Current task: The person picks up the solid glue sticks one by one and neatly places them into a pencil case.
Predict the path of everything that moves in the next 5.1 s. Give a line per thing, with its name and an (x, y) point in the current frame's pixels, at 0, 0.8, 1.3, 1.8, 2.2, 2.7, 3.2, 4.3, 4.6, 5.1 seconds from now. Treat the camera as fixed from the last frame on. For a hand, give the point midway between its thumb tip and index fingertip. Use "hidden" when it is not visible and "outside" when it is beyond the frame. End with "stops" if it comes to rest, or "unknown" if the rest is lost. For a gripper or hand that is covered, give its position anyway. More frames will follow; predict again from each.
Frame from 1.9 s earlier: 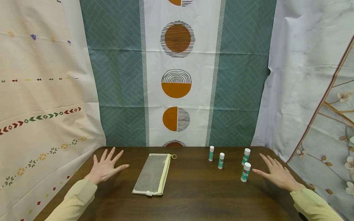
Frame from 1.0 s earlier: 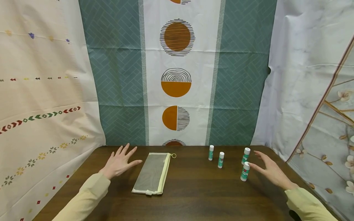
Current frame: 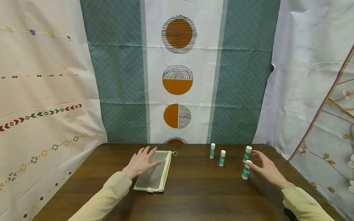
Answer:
left hand: (157, 155) (161, 160) (164, 164) (164, 165) (165, 166) (165, 167) (166, 169) (161, 172) (159, 173) (157, 173)
right hand: (249, 157) (246, 159) (247, 162) (246, 163) (246, 163) (246, 165) stops

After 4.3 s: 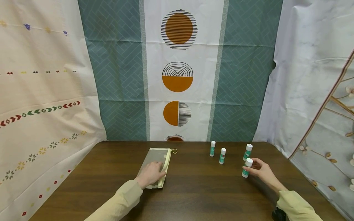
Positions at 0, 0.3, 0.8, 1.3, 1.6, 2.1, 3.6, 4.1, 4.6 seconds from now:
green and white glue stick: (247, 168) (247, 168) (247, 167) (247, 166) (246, 165) (243, 163) (230, 161) (226, 160) (221, 159)
right hand: (245, 165) (245, 165) (244, 166) (245, 164) (244, 164) (241, 161) (230, 159) (224, 157) (219, 157)

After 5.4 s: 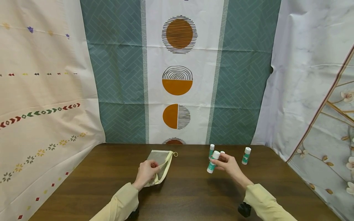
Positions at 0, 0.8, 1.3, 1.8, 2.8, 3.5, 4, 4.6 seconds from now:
green and white glue stick: (213, 162) (209, 161) (207, 160) (202, 157) (194, 159) (190, 160) (187, 161) (185, 160)
right hand: (211, 159) (208, 156) (206, 156) (201, 154) (193, 154) (188, 155) (186, 156) (183, 155)

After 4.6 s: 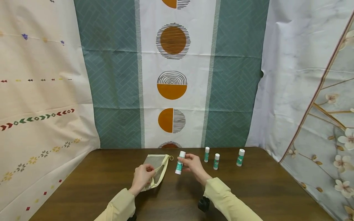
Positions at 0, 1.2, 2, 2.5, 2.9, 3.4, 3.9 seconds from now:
green and white glue stick: (180, 163) (171, 167) (165, 170) (164, 171) (163, 171) stops
right hand: (179, 158) (171, 163) (164, 167) (162, 168) (162, 169) (160, 172) (160, 172)

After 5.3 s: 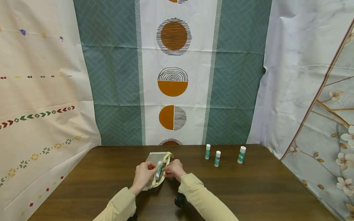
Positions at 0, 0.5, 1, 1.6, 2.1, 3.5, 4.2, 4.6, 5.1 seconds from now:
right hand: (162, 170) (165, 169) (170, 166) (174, 165) (177, 167) (195, 147) (210, 136) (218, 135) (227, 134)

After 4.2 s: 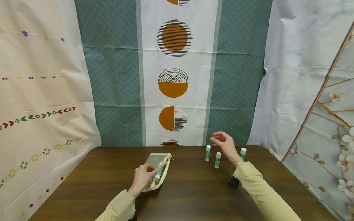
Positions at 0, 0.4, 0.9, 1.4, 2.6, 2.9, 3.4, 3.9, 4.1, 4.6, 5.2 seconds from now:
right hand: (211, 137) (218, 136) (227, 135) (236, 138) (245, 144) (245, 145) (242, 149) stops

